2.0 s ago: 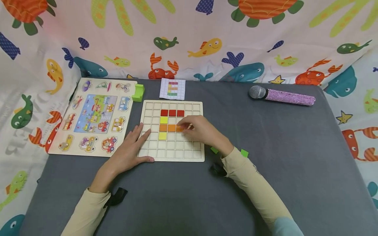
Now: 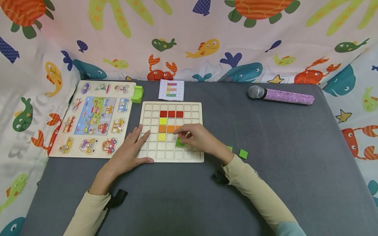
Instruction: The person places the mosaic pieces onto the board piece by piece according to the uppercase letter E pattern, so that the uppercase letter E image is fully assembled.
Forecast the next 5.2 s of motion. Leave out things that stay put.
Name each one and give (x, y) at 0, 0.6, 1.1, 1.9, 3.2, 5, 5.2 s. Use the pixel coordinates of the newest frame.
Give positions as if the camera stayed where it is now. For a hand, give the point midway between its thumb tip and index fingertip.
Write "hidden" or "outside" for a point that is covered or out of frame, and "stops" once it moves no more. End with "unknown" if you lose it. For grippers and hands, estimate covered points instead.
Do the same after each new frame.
green square tile: (180, 142) (161, 145) stops
green square tile: (230, 149) (230, 149) (230, 149) hidden (224, 150) (170, 146) (170, 146)
right hand: (179, 139) (159, 140) (160, 142) (190, 138) (221, 146) (168, 142) (170, 138)

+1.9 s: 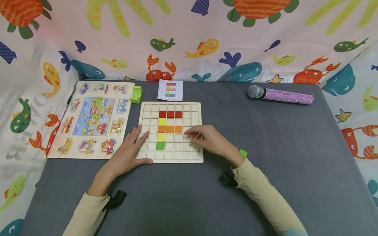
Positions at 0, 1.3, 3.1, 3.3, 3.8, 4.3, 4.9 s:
green square tile: hidden (223, 150) (169, 146) stops
green square tile: (243, 153) (243, 153) (243, 153) (243, 153) (243, 153) (242, 154) (231, 149)
right hand: (189, 138) (221, 146) (167, 142) (170, 138) (210, 135) (241, 149) (231, 144)

